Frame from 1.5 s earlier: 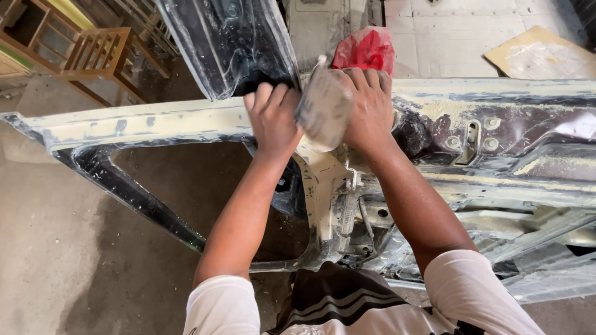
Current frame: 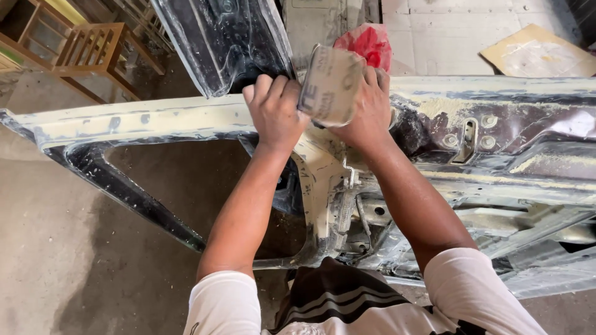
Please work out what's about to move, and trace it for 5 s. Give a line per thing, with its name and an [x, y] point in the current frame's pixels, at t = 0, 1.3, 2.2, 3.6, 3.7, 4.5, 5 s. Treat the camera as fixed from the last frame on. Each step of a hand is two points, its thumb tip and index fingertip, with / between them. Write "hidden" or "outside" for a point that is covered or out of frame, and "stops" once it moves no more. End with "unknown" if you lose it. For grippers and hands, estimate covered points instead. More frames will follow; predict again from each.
folded red sandpaper sheet: [330, 86] [316, 109] [337, 98] [220, 102] [238, 103] [306, 104] [317, 117]
left hand: [305, 91]/[297, 93] [302, 101]/[292, 102] [301, 93]/[299, 93] [250, 107]/[248, 94] [258, 108]/[252, 91] [275, 99]/[273, 100] [280, 92]/[279, 98]
right hand: [318, 115]/[339, 73] [325, 115]/[335, 71] [328, 111]/[341, 79] [316, 91]/[346, 61] [309, 111]/[342, 63] [330, 108]/[338, 68] [347, 93]/[346, 52]

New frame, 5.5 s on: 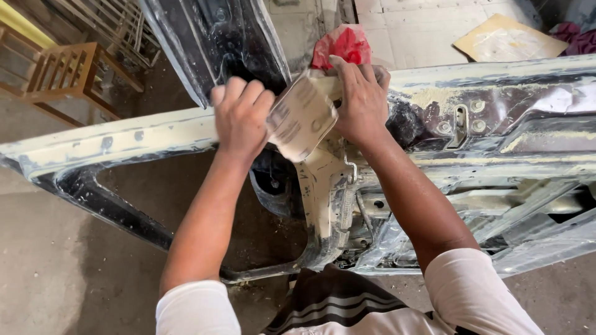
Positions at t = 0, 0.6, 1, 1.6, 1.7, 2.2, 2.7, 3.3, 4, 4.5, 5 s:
folded red sandpaper sheet: [301, 117] [297, 114] [316, 94] [308, 101] [319, 103] [304, 103] [305, 122] [301, 118] [305, 124] [324, 107] [323, 105]
left hand: [272, 95]/[269, 104] [282, 105]/[275, 108] [299, 95]/[287, 106] [285, 108]/[286, 106] [290, 104]/[287, 105] [287, 113]/[286, 106] [298, 117]/[288, 111] [296, 112]/[285, 108] [301, 117]/[289, 113] [297, 109]/[291, 98] [302, 103]/[293, 103]
right hand: [315, 115]/[335, 56] [320, 113]/[334, 59] [330, 109]/[343, 52] [320, 112]/[342, 52] [318, 108]/[343, 51] [315, 116]/[339, 53] [318, 112]/[341, 50] [316, 116]/[343, 53] [324, 113]/[347, 51] [331, 95]/[345, 50] [330, 111]/[348, 53]

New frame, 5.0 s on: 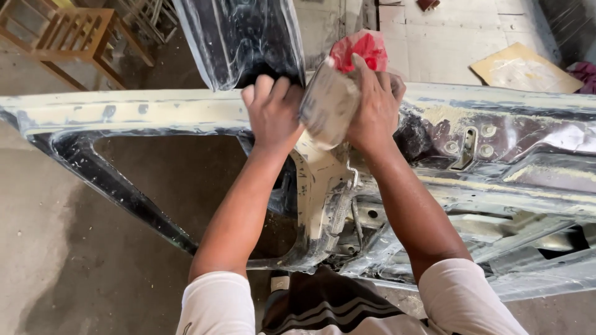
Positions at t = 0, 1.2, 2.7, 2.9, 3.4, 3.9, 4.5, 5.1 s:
folded red sandpaper sheet: [328, 104] [358, 58] [355, 72] [344, 77] [390, 87] [384, 79] [378, 80] [378, 79]
left hand: [307, 99]/[299, 98] [338, 90]/[310, 81] [305, 96]/[277, 83] [305, 92]/[276, 88] [311, 122]/[297, 82] [332, 149]/[314, 93] [324, 143]/[293, 110] [336, 184]/[323, 130]
right hand: [334, 111]/[359, 56] [350, 83]/[348, 57] [349, 77]/[361, 68] [336, 84]/[349, 71] [366, 79]/[387, 82] [373, 77]/[388, 77] [370, 75]/[385, 77] [369, 74]/[384, 72]

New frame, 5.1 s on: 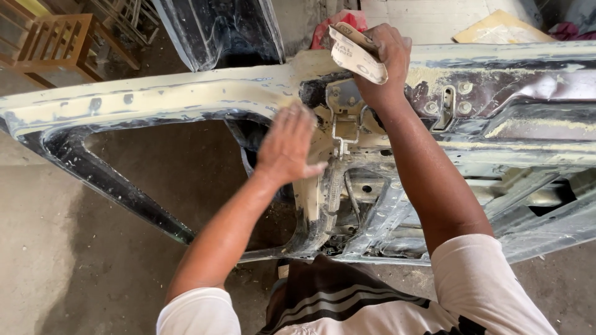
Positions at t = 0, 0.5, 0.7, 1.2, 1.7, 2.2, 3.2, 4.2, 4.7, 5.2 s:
folded red sandpaper sheet: [356, 54] [356, 55] [359, 54] [316, 97] [304, 101] [271, 146] [279, 138] [282, 138] [300, 148] [289, 144]
left hand: [326, 164]/[308, 111] [333, 180]/[311, 146] [326, 160]/[318, 122] [263, 106]/[248, 79] [284, 101]/[271, 77] [264, 109]/[263, 110] [262, 115]/[279, 113] [270, 117]/[283, 119] [284, 118]/[290, 120] [275, 119]/[279, 117]
right hand: [346, 50]/[361, 46] [346, 52]/[361, 49] [351, 54]/[363, 50] [313, 97]/[316, 88] [300, 112]/[305, 104] [268, 152]/[282, 117] [304, 183]/[309, 151] [328, 49]/[336, 55] [329, 50]/[335, 52] [301, 90]/[307, 50]

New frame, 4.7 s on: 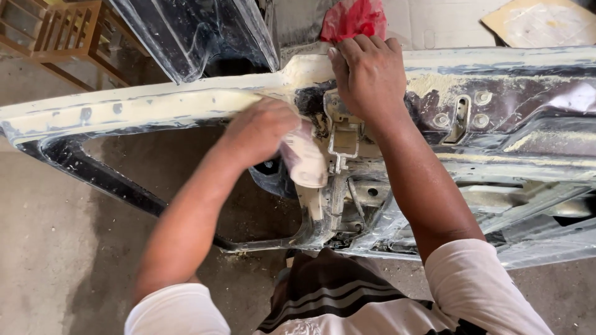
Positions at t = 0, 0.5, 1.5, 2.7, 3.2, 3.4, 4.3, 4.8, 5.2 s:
folded red sandpaper sheet: [304, 156] [292, 152] [309, 167] [290, 152] [317, 179] [290, 156] [276, 156] [255, 121] [279, 141]
left hand: [286, 125]/[293, 126] [277, 124]/[281, 123] [293, 131]/[296, 137] [282, 126]/[288, 127] [306, 144]/[302, 150] [280, 129]/[286, 126] [278, 132]/[280, 127] [290, 170]/[274, 128] [289, 134]/[284, 119]
right hand: [335, 51]/[342, 52] [304, 96]/[309, 52] [306, 106]/[307, 52] [306, 106]/[308, 53] [305, 106]/[306, 51] [307, 107]/[306, 55] [305, 136]/[292, 104] [300, 127]/[290, 115] [342, 68]/[337, 49]

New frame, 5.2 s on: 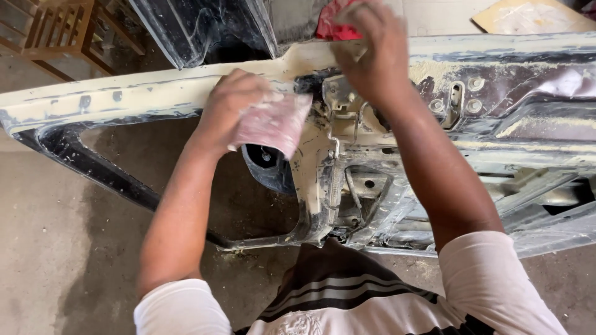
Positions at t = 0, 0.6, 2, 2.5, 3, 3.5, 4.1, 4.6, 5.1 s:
folded red sandpaper sheet: [273, 123] [292, 142] [274, 136] [314, 159] [279, 133] [317, 160] [311, 154] [296, 140] [321, 161]
left hand: [283, 116]/[278, 101] [285, 127]/[294, 120] [270, 116]/[281, 110] [292, 125]/[297, 125] [276, 115]/[282, 112] [304, 126]/[301, 131] [294, 119]/[299, 115] [291, 116]/[295, 116] [302, 125]/[302, 117]
right hand: [335, 49]/[329, 29] [312, 53]/[332, 35] [308, 61]/[329, 40] [302, 65]/[326, 46] [302, 61]/[328, 44] [303, 62]/[326, 45] [305, 62]/[327, 43] [305, 61]/[324, 37] [299, 94]/[308, 32]

